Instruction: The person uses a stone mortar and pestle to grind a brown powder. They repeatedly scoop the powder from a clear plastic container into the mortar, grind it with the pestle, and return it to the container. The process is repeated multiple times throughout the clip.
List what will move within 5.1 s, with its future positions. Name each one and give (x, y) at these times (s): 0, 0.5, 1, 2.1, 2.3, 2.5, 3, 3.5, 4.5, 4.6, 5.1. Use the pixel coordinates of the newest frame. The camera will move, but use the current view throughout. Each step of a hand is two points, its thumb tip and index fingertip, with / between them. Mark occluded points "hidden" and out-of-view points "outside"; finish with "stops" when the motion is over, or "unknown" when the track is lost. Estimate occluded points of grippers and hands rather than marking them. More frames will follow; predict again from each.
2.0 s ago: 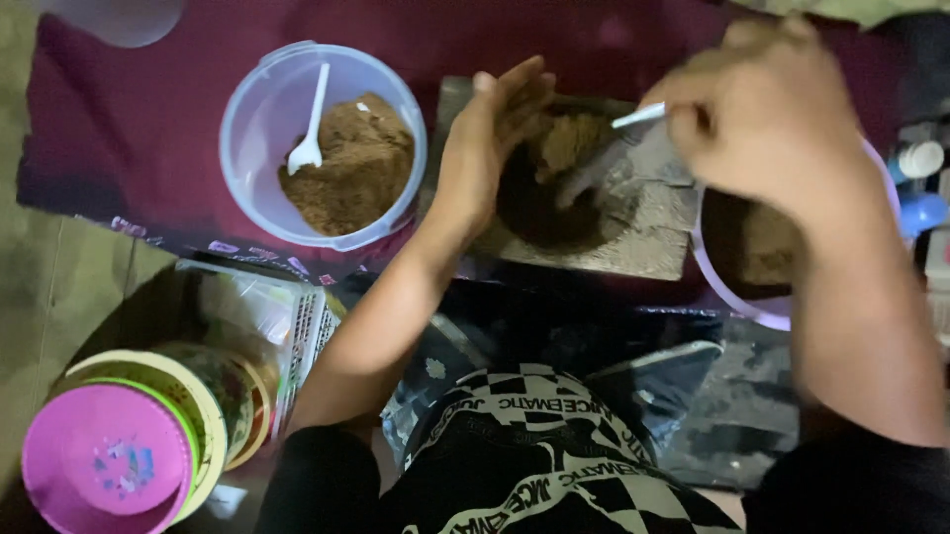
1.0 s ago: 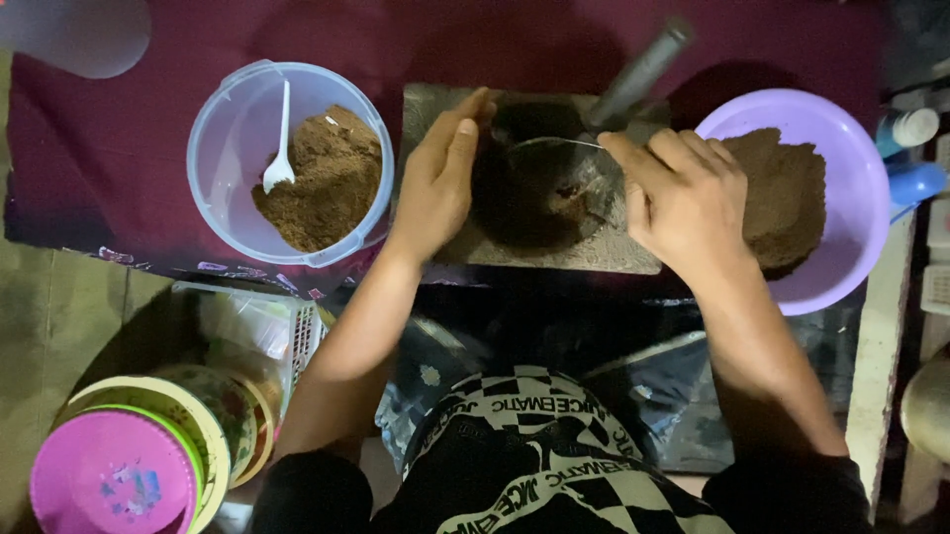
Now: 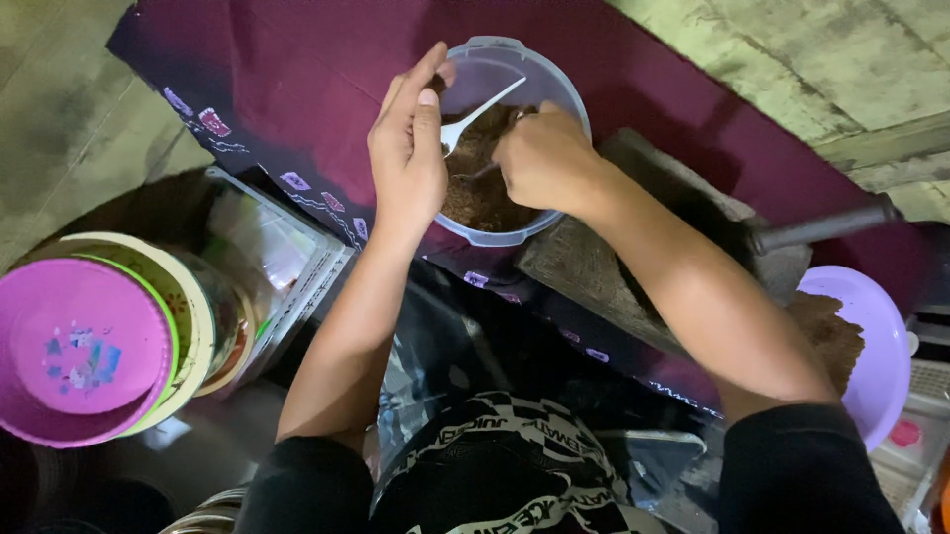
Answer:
metal spoon: (505, 160) (526, 153) (621, 120) (724, 253) (705, 244) (724, 245) (751, 265) (793, 265) (538, 142) (531, 127) (536, 127)
left hand: (425, 92)/(441, 49) (427, 87)/(448, 51) (481, 92)/(552, 91) (658, 208)/(672, 187) (633, 194)/(642, 183) (632, 192)/(658, 175) (658, 201)/(676, 173) (579, 139)/(602, 116) (488, 103)/(487, 102) (467, 88)/(480, 85) (439, 120)/(443, 133)
right hand: (519, 169)/(522, 188) (551, 128)/(531, 154) (677, 95)/(637, 113) (734, 275)/(726, 247) (730, 260)/(727, 244) (754, 260)/(737, 242) (793, 297)/(781, 280) (845, 251)/(832, 257) (545, 144)/(546, 154) (548, 113)/(541, 125) (535, 146)/(551, 169)

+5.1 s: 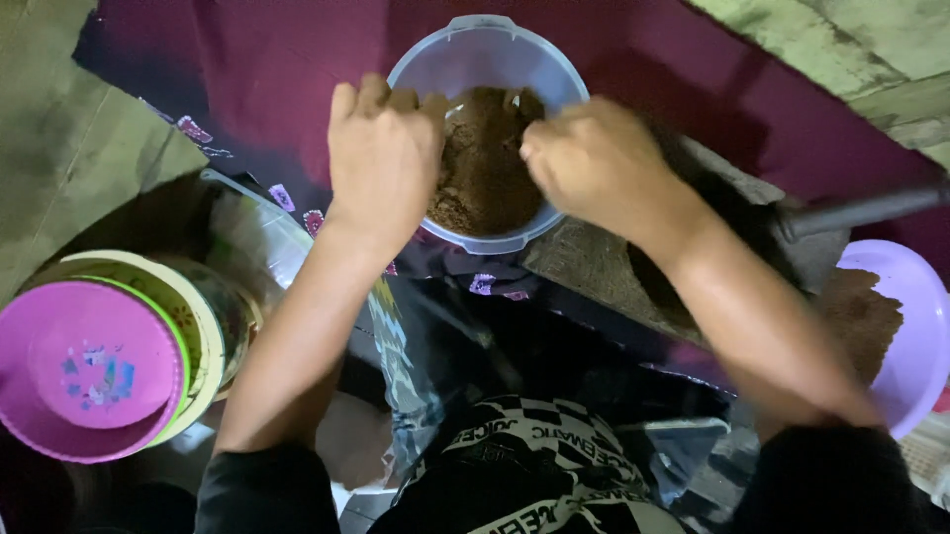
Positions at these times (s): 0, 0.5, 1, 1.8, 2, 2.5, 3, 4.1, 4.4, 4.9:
metal spoon: (527, 126) (476, 148) (477, 95) (475, 145) (474, 157) (524, 108) (488, 162) (487, 106) (480, 151) (478, 149)
white plastic spoon: (448, 113) (443, 121) (429, 107) (427, 107) (430, 111) (442, 114) (460, 142) (439, 109) (434, 141) (437, 156)
left hand: (420, 124)/(425, 139) (409, 128)/(422, 133) (437, 102)/(408, 120) (424, 102)/(409, 124) (422, 106)/(411, 125) (434, 123)/(422, 136) (460, 152)/(445, 153) (402, 111)/(408, 126) (440, 142)/(414, 156) (446, 163)/(425, 171)
right hand: (528, 148)/(547, 172) (490, 132)/(506, 148) (502, 103)/(491, 119) (456, 119)/(452, 132) (475, 126)/(497, 151) (513, 137)/(543, 162) (504, 167)/(532, 183) (511, 109)/(527, 139) (509, 141)/(520, 162) (510, 185)/(516, 207)

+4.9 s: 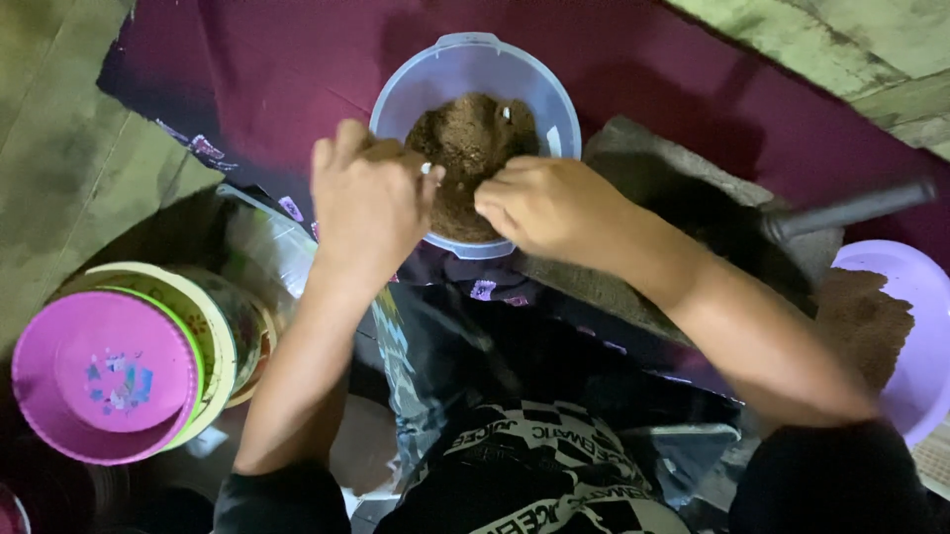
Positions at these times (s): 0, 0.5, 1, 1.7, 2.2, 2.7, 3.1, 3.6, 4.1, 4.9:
metal spoon: (465, 160) (462, 158) (460, 157) hidden hidden (451, 144) (461, 164) (476, 191) (484, 184) (489, 148)
white plastic spoon: (426, 168) (421, 160) (418, 153) (451, 162) (423, 122) (438, 118) (419, 165) (408, 131) (418, 160) (432, 161)
left hand: (434, 174)/(415, 183) (431, 163)/(409, 176) (416, 160)/(400, 164) (449, 161)/(433, 175) (420, 147)/(406, 160) (427, 128)/(412, 145) (427, 178)/(401, 179) (412, 135)/(394, 134) (425, 168)/(404, 160) (424, 166)/(410, 179)
right hand: (494, 193)/(501, 214) (488, 188)/(500, 202) (471, 175)/(475, 179) (498, 184)/(512, 195) (525, 169)/(542, 176) (462, 162)/(477, 161) (519, 177)/(544, 192) (472, 193)/(474, 193) (483, 189)/(476, 193) (507, 165)/(517, 167)

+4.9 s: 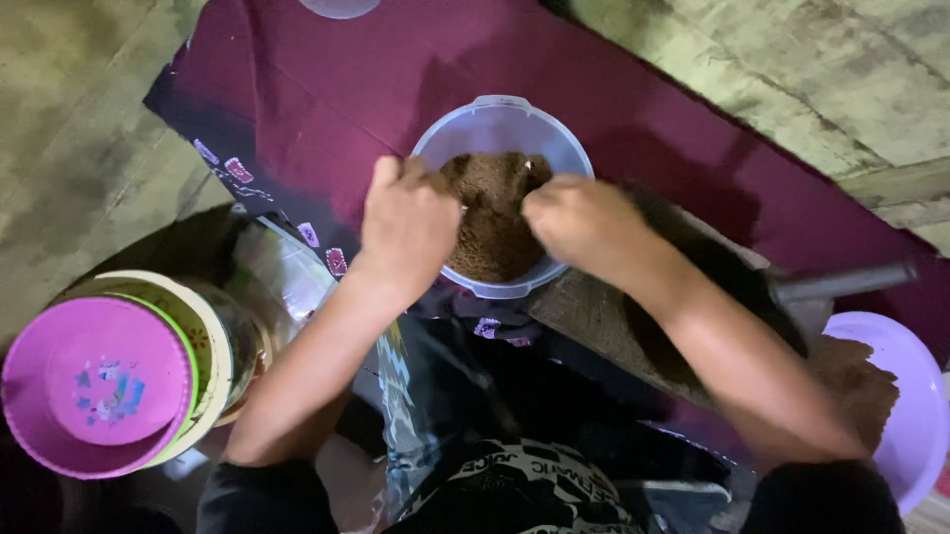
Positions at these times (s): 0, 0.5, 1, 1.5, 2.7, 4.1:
metal spoon: (518, 202) (522, 183) (533, 194) (545, 207) (543, 216) (557, 185)
white plastic spoon: (462, 208) (465, 201) (460, 231) (448, 206) (454, 237) (446, 163)
left hand: (454, 212)/(439, 222) (447, 195)/(439, 207) (469, 235)/(451, 232) (459, 214)/(437, 217) (467, 238)/(450, 237) (436, 175)/(442, 128)
right hand: (534, 218)/(542, 221) (525, 189)/(531, 195) (529, 242)/(545, 255) (538, 204)/(543, 222) (530, 222)/(553, 237) (586, 163)/(574, 185)

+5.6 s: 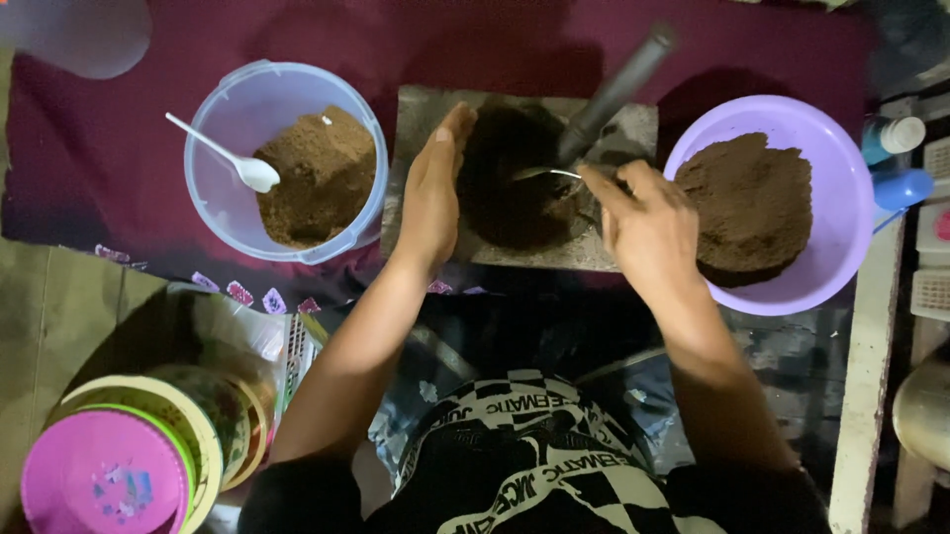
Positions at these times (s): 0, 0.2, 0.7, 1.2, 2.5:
metal spoon: (568, 175) (569, 173) (570, 170) (573, 171) (296, 179)
left hand: (444, 134)/(464, 109) (450, 140)/(464, 112) (454, 138)/(468, 109) (454, 138)/(469, 111) (83, 197)/(99, 142)
right hand: (613, 200)/(587, 177) (607, 202)/(587, 178) (609, 200)/(590, 181) (608, 199)/(589, 177) (318, 157)/(333, 170)

